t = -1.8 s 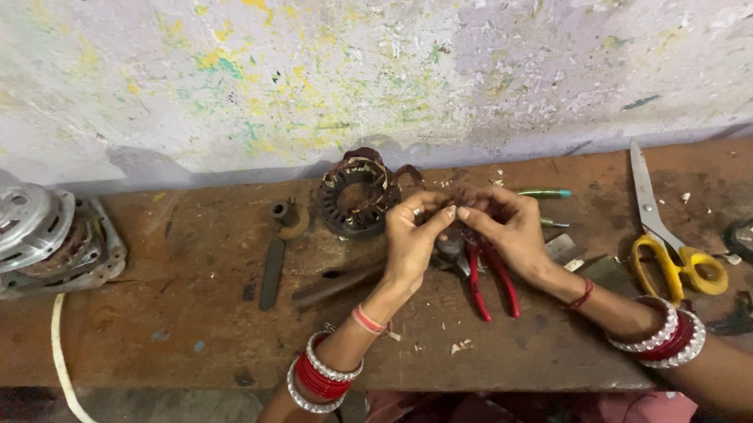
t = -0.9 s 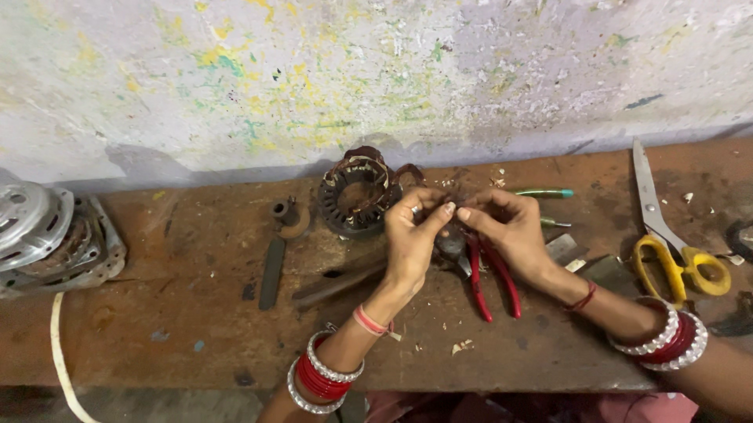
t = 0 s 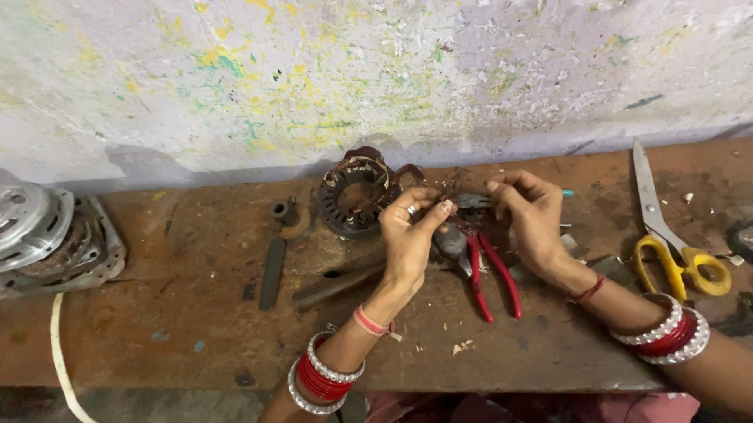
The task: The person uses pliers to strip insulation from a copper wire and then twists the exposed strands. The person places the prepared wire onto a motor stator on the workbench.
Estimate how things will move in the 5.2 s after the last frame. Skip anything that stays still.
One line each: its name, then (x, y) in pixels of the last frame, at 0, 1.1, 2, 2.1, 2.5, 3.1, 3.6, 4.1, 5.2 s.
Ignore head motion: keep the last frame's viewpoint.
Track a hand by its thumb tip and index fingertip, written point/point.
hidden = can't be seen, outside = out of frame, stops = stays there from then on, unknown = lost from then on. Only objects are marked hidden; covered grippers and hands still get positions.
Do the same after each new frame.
right hand: (495, 186)/(489, 187) (482, 205)/(473, 197) (469, 210)/(468, 208) (471, 210)/(470, 209) (484, 199)/(482, 200) (470, 211)/(470, 210) (483, 204)/(474, 202) (474, 211)/(470, 207) (497, 184)/(487, 191)

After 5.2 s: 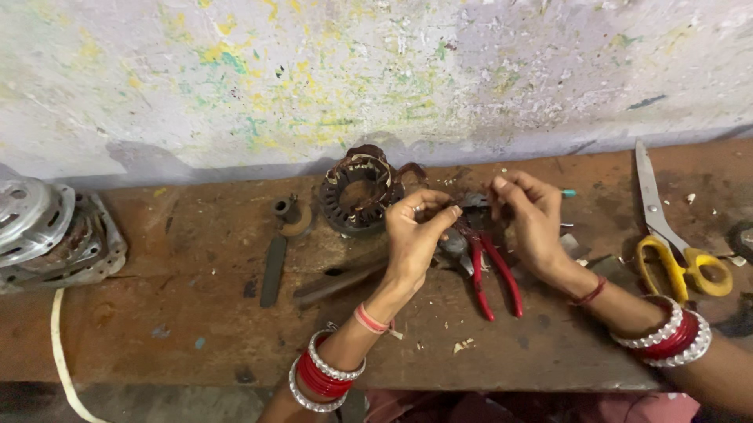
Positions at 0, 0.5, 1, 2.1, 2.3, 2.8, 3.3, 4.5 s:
copper wire bundle: (458, 211) (455, 210) (456, 210) (460, 210) (461, 212) (461, 213) (449, 207) (479, 223)
left hand: (455, 211)/(452, 202) (452, 208)/(447, 200) (452, 209)/(447, 199) (454, 207)/(449, 198) (456, 207)/(451, 199) (457, 211)/(453, 201) (447, 199)/(445, 197) (470, 216)/(472, 214)
right hand: (500, 182)/(489, 190) (494, 200)/(480, 190) (494, 199)/(486, 192) (476, 213)/(476, 200) (473, 211)/(472, 208) (485, 201)/(478, 200) (475, 218)/(476, 219) (502, 181)/(486, 211)

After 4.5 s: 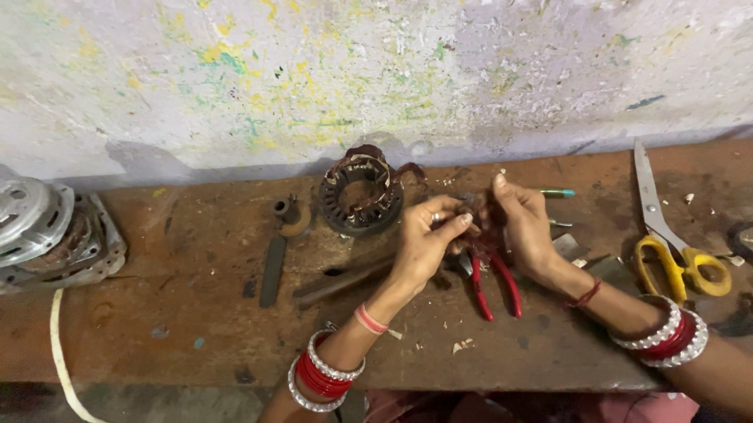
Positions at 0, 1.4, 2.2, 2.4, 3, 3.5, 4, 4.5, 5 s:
copper wire bundle: (479, 223) (453, 214) (465, 220) (466, 221) (461, 220) (452, 216) stops
left hand: (469, 217)/(472, 214) (449, 201)/(453, 199) (460, 211)/(460, 204) (458, 210)/(458, 205) (456, 204)/(460, 204) (447, 198)/(448, 200) (449, 200)/(453, 202) (450, 203)/(453, 200) (447, 199)/(449, 195)
right hand: (502, 181)/(486, 212) (485, 203)/(476, 185) (474, 210)/(471, 208) (473, 210)/(472, 210) (480, 201)/(476, 203) (491, 202)/(479, 191) (488, 204)/(478, 199) (472, 213)/(472, 211) (477, 212)/(472, 209)

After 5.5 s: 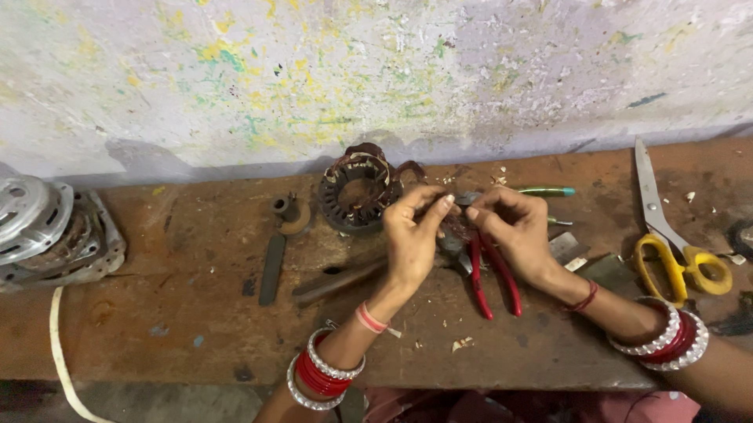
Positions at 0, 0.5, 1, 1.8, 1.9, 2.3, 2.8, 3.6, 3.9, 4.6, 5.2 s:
left hand: (449, 200)/(450, 191) (454, 206)/(456, 197) (459, 210)/(462, 200) (450, 199)/(454, 200) (451, 201)/(456, 201) (449, 201)/(453, 198) (450, 200)/(454, 199) (446, 199)/(453, 197) (449, 201)/(448, 194) (458, 212)/(458, 204) (458, 207)/(459, 198)
right hand: (476, 213)/(474, 215) (472, 215)/(469, 209) (483, 205)/(482, 205) (496, 204)/(483, 200) (491, 203)/(485, 195) (478, 212)/(476, 219) (482, 211)/(475, 190) (476, 213)/(474, 212) (480, 208)/(477, 206) (470, 212)/(469, 209) (467, 211)/(467, 208)

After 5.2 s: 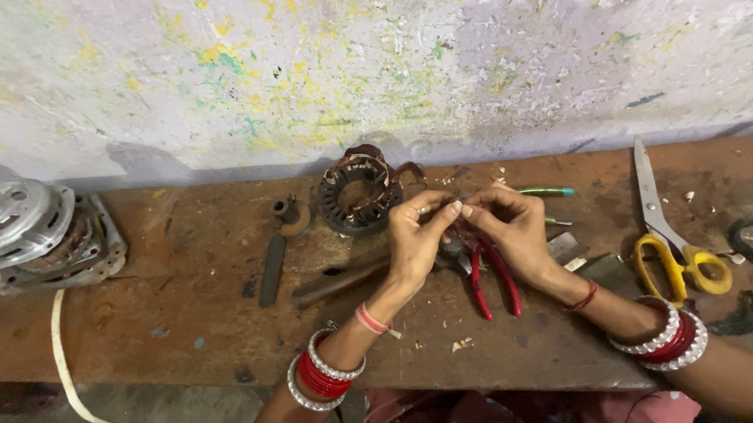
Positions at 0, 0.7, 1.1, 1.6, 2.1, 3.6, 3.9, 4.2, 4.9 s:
right hand: (466, 211)/(466, 208) (464, 220)/(467, 216) (478, 205)/(468, 202) (476, 204)/(474, 206) (482, 196)/(474, 211) (481, 201)/(473, 185) (485, 204)/(479, 199) (488, 200)/(474, 198) (475, 209)/(475, 209)

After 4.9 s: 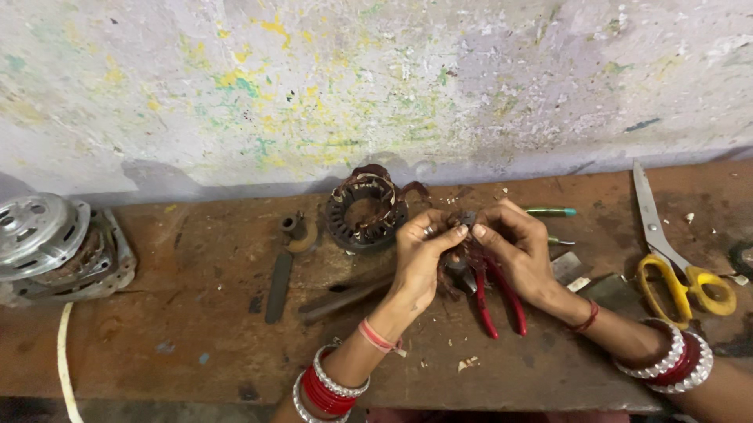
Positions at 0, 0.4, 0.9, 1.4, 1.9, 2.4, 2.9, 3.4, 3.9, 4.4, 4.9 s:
left hand: (462, 230)/(457, 223) (459, 228)/(453, 221) (459, 231)/(459, 222) (465, 232)/(465, 227) (454, 227)/(453, 217) (454, 227)/(451, 217) (455, 226)/(449, 217) (460, 228)/(454, 219) (453, 220)/(451, 217) (454, 218)/(455, 220) (447, 216)/(450, 218)
right hand: (477, 230)/(477, 230) (479, 229)/(479, 230) (470, 235)/(470, 228) (478, 231)/(477, 228) (504, 204)/(489, 201) (480, 228)/(477, 205) (482, 233)/(480, 228) (488, 236)/(473, 208) (477, 234)/(475, 231) (482, 229)/(478, 216) (478, 233)/(476, 201)

